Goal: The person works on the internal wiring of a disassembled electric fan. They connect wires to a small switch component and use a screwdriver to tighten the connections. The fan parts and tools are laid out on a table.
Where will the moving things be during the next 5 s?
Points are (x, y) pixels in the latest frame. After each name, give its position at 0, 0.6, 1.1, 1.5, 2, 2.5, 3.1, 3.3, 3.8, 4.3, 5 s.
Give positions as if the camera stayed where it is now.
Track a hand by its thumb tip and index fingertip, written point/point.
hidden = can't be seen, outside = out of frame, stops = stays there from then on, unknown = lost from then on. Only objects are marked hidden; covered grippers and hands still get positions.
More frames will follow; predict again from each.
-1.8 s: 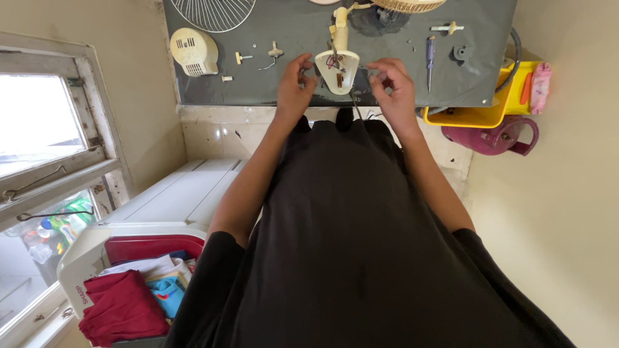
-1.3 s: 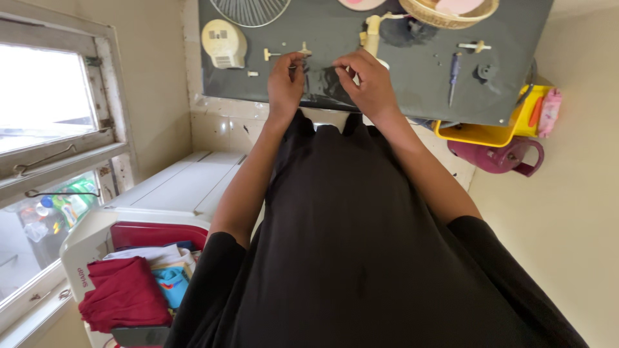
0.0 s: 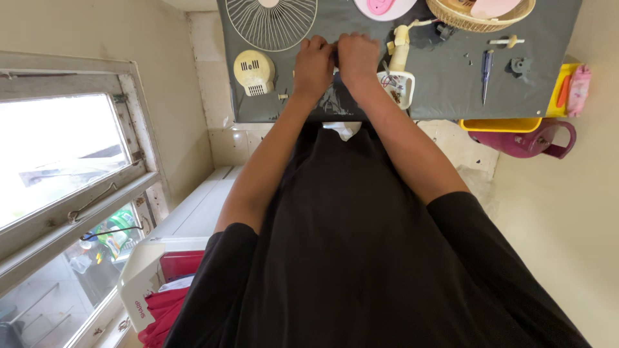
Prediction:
cream fan base housing with wires: (398, 84) (398, 84) (398, 84) (398, 84) (403, 82) (423, 72) (435, 67) (435, 64) (436, 62) (434, 64) (435, 67)
small brown switch component: (405, 96) (405, 96) (405, 96) (405, 96) (404, 98) hidden hidden hidden hidden (422, 89) (427, 86)
left hand: (330, 57)/(335, 48) (327, 57)/(334, 46) (348, 86)/(352, 75) (396, 111)/(391, 88) (432, 109)/(424, 96) (444, 107)/(435, 89) (460, 107)/(453, 85) (461, 106)/(454, 86) (463, 107)/(457, 89) (462, 102)/(456, 86) (459, 106)/(451, 85)
right hand: (344, 53)/(345, 46) (350, 51)/(349, 51) (373, 55)/(380, 53) (446, 93)/(449, 88) (459, 114)/(462, 108) (476, 109)/(473, 105) (497, 109)/(508, 106) (486, 114)/(491, 108) (474, 114)/(477, 108) (481, 107)/(479, 102) (485, 105)/(483, 103)

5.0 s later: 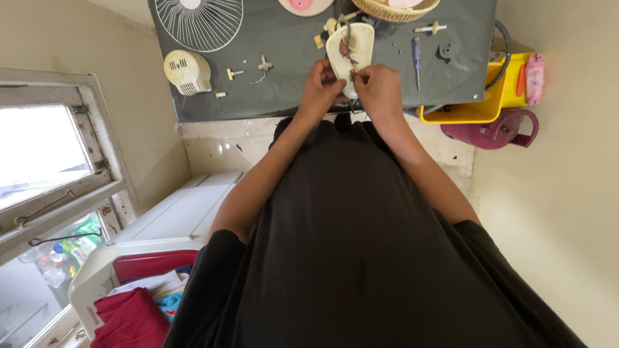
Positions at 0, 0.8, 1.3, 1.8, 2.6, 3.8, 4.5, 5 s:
right hand: (359, 77)/(359, 76) (353, 74)/(357, 72) (353, 76)/(354, 71) (349, 84)/(350, 79) (349, 84)/(350, 79) (354, 76)/(356, 70) stops

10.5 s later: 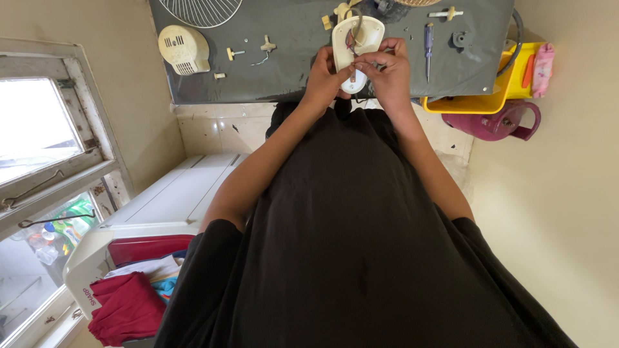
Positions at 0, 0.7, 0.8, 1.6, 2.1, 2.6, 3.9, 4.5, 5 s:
right hand: (355, 66)/(358, 59) (357, 68)/(360, 61) (357, 69)/(361, 62) (357, 65)/(361, 59) (359, 66)/(363, 59) (361, 76)/(364, 73) (359, 80)/(366, 77) stops

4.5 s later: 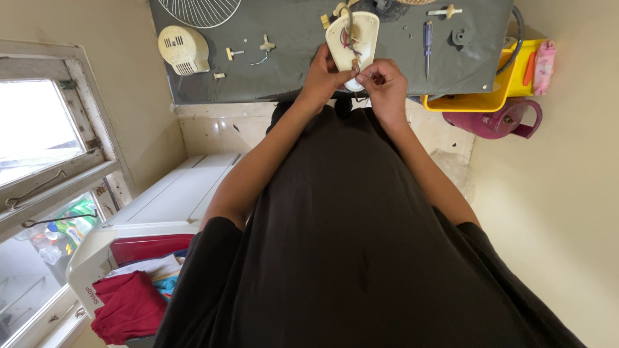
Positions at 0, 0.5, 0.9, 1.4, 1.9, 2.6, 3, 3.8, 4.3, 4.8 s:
cream fan base housing with wires: (352, 44) (356, 45) (352, 44) (354, 40) (352, 40) (349, 51) (348, 48) (345, 36) (342, 36) (339, 43)
blue-handled screwdriver: (427, 46) (427, 46) (427, 46) (427, 46) (427, 46) (427, 46) (427, 46) (427, 46) (427, 38) (404, 48)
small brown switch component: (356, 67) (356, 68) (354, 67) (355, 62) (352, 62) (345, 69) (346, 67) (345, 56) (340, 58) (337, 58)
left hand: (354, 72)/(343, 46) (354, 73)/(342, 41) (352, 72)/(341, 45) (354, 68)/(342, 42) (349, 70)/(337, 44) (340, 67)/(335, 48) (339, 66)/(333, 47) (338, 52)/(331, 34) (331, 55)/(327, 36) (329, 59)/(324, 40)
right hand: (357, 77)/(364, 76) (356, 77)/(363, 78) (355, 77)/(360, 76) (359, 76)/(363, 74) (358, 74)/(360, 70) (366, 72)/(369, 59) (363, 67)/(367, 55) (413, 50)/(416, 42) (422, 42)/(433, 32) (402, 46)/(407, 44)

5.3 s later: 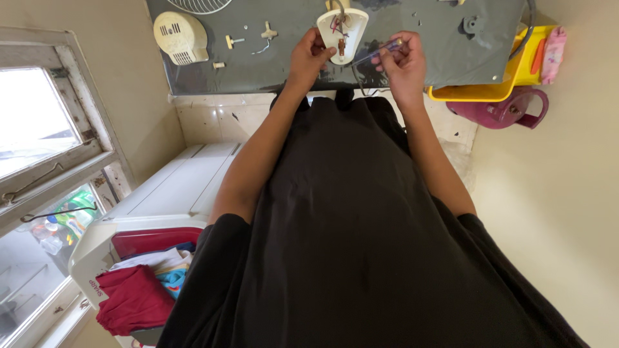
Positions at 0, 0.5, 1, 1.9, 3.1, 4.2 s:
blue-handled screwdriver: (378, 52) (369, 59) (386, 52) (388, 52) (392, 44) (391, 44)
left hand: (334, 49)/(330, 35) (328, 55)/(325, 43) (333, 42)/(334, 34) (335, 40)/(337, 32) (343, 60)/(337, 29) (347, 56)/(332, 26)
right hand: (383, 51)/(392, 39) (381, 53)/(386, 44) (399, 44)/(407, 33) (404, 41)/(409, 32) (410, 35)/(416, 26) (406, 35)/(413, 26)

